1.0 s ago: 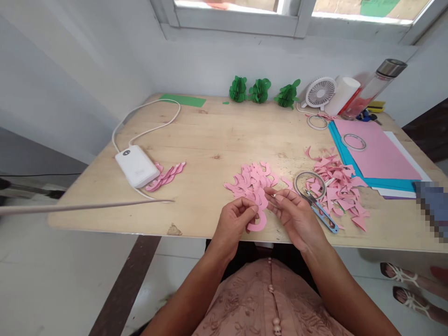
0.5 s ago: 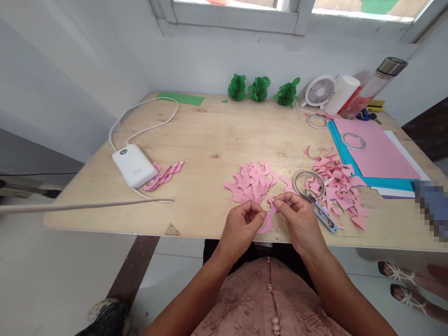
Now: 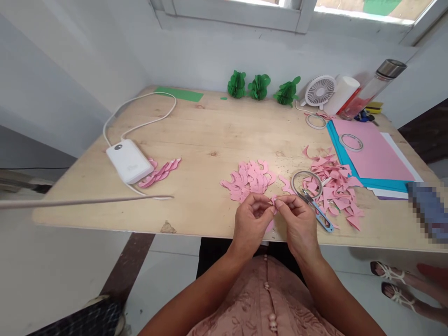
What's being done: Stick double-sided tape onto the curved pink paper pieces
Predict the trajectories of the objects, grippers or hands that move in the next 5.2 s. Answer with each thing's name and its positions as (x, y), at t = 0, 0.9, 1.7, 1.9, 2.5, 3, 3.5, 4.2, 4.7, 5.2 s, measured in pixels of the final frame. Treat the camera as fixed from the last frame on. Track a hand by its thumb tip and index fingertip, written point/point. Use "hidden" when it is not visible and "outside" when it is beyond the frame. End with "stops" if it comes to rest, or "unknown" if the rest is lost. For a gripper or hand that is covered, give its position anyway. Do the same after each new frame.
curved pink paper piece: (272, 213) (269, 220) (268, 223) (268, 224) (270, 213) (267, 221) (271, 224) (275, 223) stops
left hand: (277, 207)/(270, 203) (275, 207)/(276, 209) (273, 209)/(275, 213) (270, 210)/(273, 214) (265, 210)/(268, 215) (268, 209)/(268, 215) (274, 215)/(276, 219) (275, 221)/(275, 226) stops
right hand: (276, 201)/(277, 203) (275, 204)/(276, 204) (275, 210)/(274, 211) (275, 211)/(273, 213) (276, 211)/(268, 209) (281, 210)/(275, 207) (277, 210)/(278, 214) (281, 208)/(281, 212) (311, 196)/(308, 195) (308, 197)/(308, 198)

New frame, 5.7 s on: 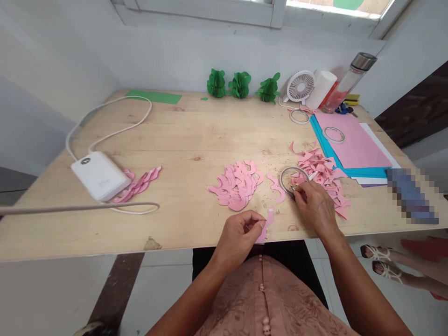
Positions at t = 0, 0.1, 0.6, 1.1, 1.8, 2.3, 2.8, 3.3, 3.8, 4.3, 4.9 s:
curved pink paper piece: (266, 227) (266, 227) (265, 226) (264, 217) (266, 216) (265, 215) (265, 213) (266, 214) (268, 211) stops
left hand: (265, 224)/(266, 230) (266, 224)/(266, 230) (266, 221)/(265, 229) (265, 212)/(266, 214) (267, 214)/(268, 219) (266, 212)/(266, 219) (266, 211)/(265, 216) (266, 212)/(267, 218) (272, 218)/(271, 221) (270, 219)/(271, 221) (267, 220)/(268, 220)
right hand: (298, 192)/(298, 196) (298, 192)/(298, 196) (299, 194)/(300, 199) (274, 219)/(276, 223) (271, 213)/(272, 217) (271, 214)/(271, 217) stops

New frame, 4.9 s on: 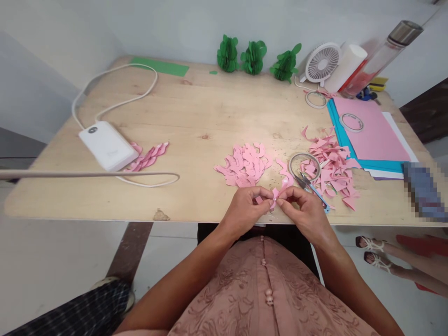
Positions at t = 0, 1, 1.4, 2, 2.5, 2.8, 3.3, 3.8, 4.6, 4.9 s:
curved pink paper piece: (275, 194) (275, 195) (274, 196) (275, 193) (277, 195) (276, 195) (269, 212) (268, 214) (270, 210) (269, 202)
left hand: (274, 203)/(275, 203) (273, 203)/(274, 208) (272, 203)/(274, 207) (276, 199)/(274, 203) (274, 202)/(274, 207) (275, 202)/(272, 208) (271, 200)/(269, 206) (264, 223)/(271, 216) (267, 227)/(272, 229) (262, 209)/(266, 212)
right hand: (278, 200)/(279, 203) (278, 203)/(279, 206) (277, 203)/(277, 206) (283, 198)/(281, 201) (277, 199)/(277, 205) (277, 199)/(279, 206) (305, 180)/(305, 178) (302, 177)/(302, 178) (309, 173)/(306, 174) (310, 177)/(307, 178)

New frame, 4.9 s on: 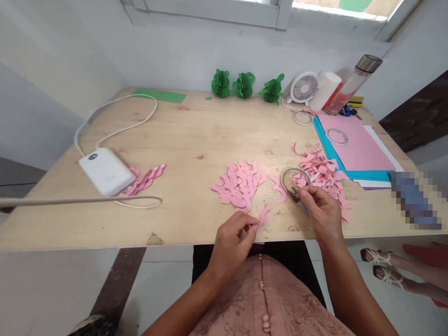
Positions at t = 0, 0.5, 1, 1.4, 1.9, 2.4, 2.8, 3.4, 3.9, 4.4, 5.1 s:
curved pink paper piece: (262, 218) (256, 197) (266, 201) (275, 201) (275, 203) (273, 203) (268, 202) (267, 201) stops
left hand: (256, 227)/(260, 230) (251, 207)/(245, 205) (263, 211)/(255, 205) (267, 218)/(270, 220) (269, 220)/(274, 220) (269, 216)/(273, 224) (268, 215)/(271, 221) (267, 215)/(270, 216) (264, 217)/(270, 218) stops
right hand: (300, 191)/(298, 192) (272, 217)/(267, 221) (274, 210)/(269, 213) (279, 211)/(276, 216) (276, 217)/(273, 220) (273, 218)/(269, 219) (270, 218)/(267, 218) (274, 214)/(268, 211) (271, 214)/(265, 212) (271, 214)/(268, 219) (273, 215)/(268, 213)

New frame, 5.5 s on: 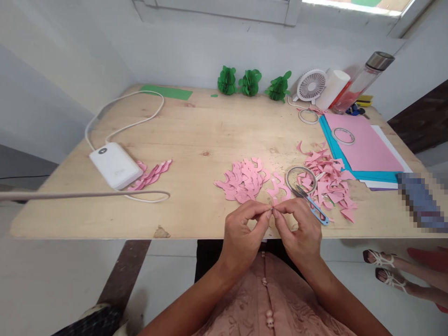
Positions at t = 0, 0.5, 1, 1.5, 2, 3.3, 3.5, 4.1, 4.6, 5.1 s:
left hand: (270, 213)/(278, 213) (266, 208)/(264, 199) (272, 207)/(269, 206) (270, 206)/(269, 207) (270, 210)/(270, 212) (272, 212)/(273, 214) (271, 213)/(273, 214) (271, 211)/(273, 215) (268, 211)/(270, 213) (267, 209)/(269, 210)
right hand: (278, 211)/(275, 216) (285, 210)/(285, 214) (275, 207)/(274, 210) (277, 205)/(277, 205) (272, 210)/(272, 211) (273, 211)/(272, 213) (273, 212)/(272, 214) (274, 212)/(272, 214) (276, 210)/(271, 212) (281, 208)/(283, 199)

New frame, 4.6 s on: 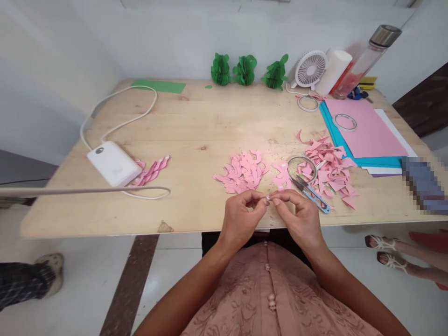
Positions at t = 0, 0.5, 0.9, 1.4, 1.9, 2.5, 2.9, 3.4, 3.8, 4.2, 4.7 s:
curved pink paper piece: (279, 181) (276, 181) (281, 183) (281, 185) (279, 186) (276, 188) (274, 192) (273, 200) (274, 204) (275, 200) (270, 205)
left hand: (267, 202)/(270, 203) (267, 199)/(269, 201) (269, 202)/(272, 204) (270, 200)/(269, 205) (270, 201)/(269, 206) (268, 205)/(267, 202) (269, 211)/(273, 201) (269, 215)/(274, 209) (270, 216)/(273, 209) (269, 208)/(264, 197) (272, 204)/(265, 193)
right hand: (276, 200)/(270, 203) (280, 199)/(282, 190) (271, 200)/(273, 199) (271, 202)/(272, 202) (271, 202)/(271, 203) (277, 199)/(273, 202) (276, 199)/(274, 206) (276, 202)/(274, 213) (279, 206)/(273, 216) (275, 211)/(270, 218) (272, 215)/(270, 224)

